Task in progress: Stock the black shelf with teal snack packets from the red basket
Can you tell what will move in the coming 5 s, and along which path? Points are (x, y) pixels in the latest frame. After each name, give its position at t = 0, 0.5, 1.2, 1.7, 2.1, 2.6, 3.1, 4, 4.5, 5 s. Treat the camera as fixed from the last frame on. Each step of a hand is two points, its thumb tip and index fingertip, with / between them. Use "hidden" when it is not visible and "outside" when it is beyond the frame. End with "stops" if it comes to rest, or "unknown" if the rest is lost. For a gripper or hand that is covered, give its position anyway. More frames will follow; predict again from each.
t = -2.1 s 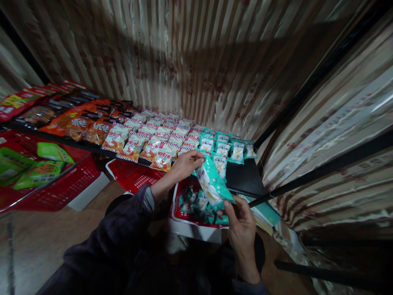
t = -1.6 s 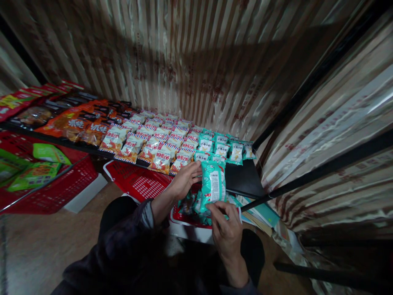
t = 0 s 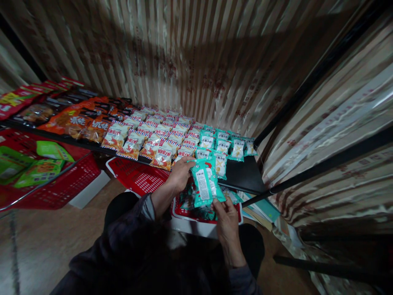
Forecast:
teal snack packet: (207, 183) (203, 187) (213, 185) (211, 182) (211, 183) (211, 184) (208, 185) (205, 191) (205, 193) (211, 188)
left hand: (198, 163)/(195, 161) (208, 166)/(203, 166) (203, 168)/(199, 169) (200, 164)/(196, 166) (201, 164)/(196, 166) (199, 165)/(197, 166) (196, 165)/(198, 164) (202, 167)/(201, 169) stops
right hand: (215, 199)/(216, 201) (214, 202)/(216, 203) (225, 196)/(225, 198) (216, 199)/(220, 196) (222, 197)/(223, 197) (222, 198)/(231, 191) (220, 205)/(219, 197) (215, 204)/(213, 212) (218, 204)/(215, 210) (222, 204)/(218, 210)

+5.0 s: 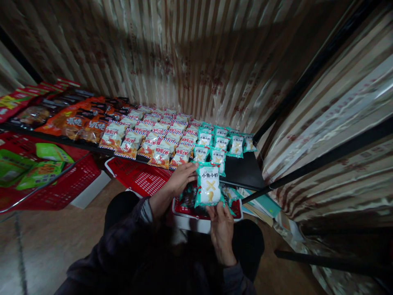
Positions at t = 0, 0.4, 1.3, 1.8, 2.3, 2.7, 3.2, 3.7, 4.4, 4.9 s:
teal snack packet: (209, 185) (207, 187) (226, 190) (240, 176) (245, 155) (241, 150) (237, 150) stops
left hand: (202, 163)/(200, 169) (204, 165)/(200, 174) (225, 185)/(222, 184) (236, 175)/(233, 171) unknown
right hand: (221, 202)/(217, 207) (215, 206)/(213, 203) (230, 196)/(232, 189) (246, 181)/(246, 176) (250, 160)/(249, 156) (246, 153)/(246, 151) (242, 154)/(241, 152) (244, 148)/(244, 148) (241, 147)/(238, 148) (241, 148)/(238, 149)

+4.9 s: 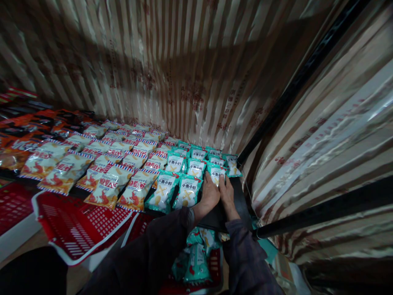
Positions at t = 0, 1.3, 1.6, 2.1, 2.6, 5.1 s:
teal snack packet: (216, 176) (217, 178) (217, 177) (217, 177) (217, 178) (210, 191)
teal snack packet: (197, 263) (197, 263) (197, 263) (197, 263) (197, 263) (173, 244)
left hand: (215, 186)/(207, 172) (216, 187)/(210, 175) (216, 188)/(211, 174) (215, 189)/(210, 175) (217, 193)/(213, 177) (156, 238)/(158, 242)
right hand: (222, 175)/(220, 175) (223, 179)/(223, 176) (223, 179)/(223, 177) (223, 180)/(223, 177) (227, 182)/(227, 179) (178, 255)/(185, 248)

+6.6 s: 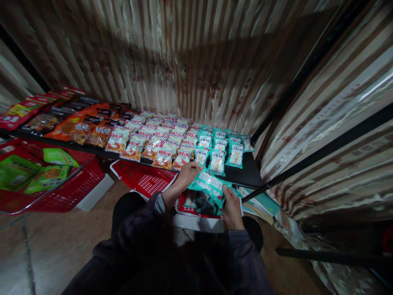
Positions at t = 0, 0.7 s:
left hand: (205, 167)/(199, 172) (196, 191)/(190, 192)
right hand: (224, 185)/(220, 186) (222, 180)/(221, 178)

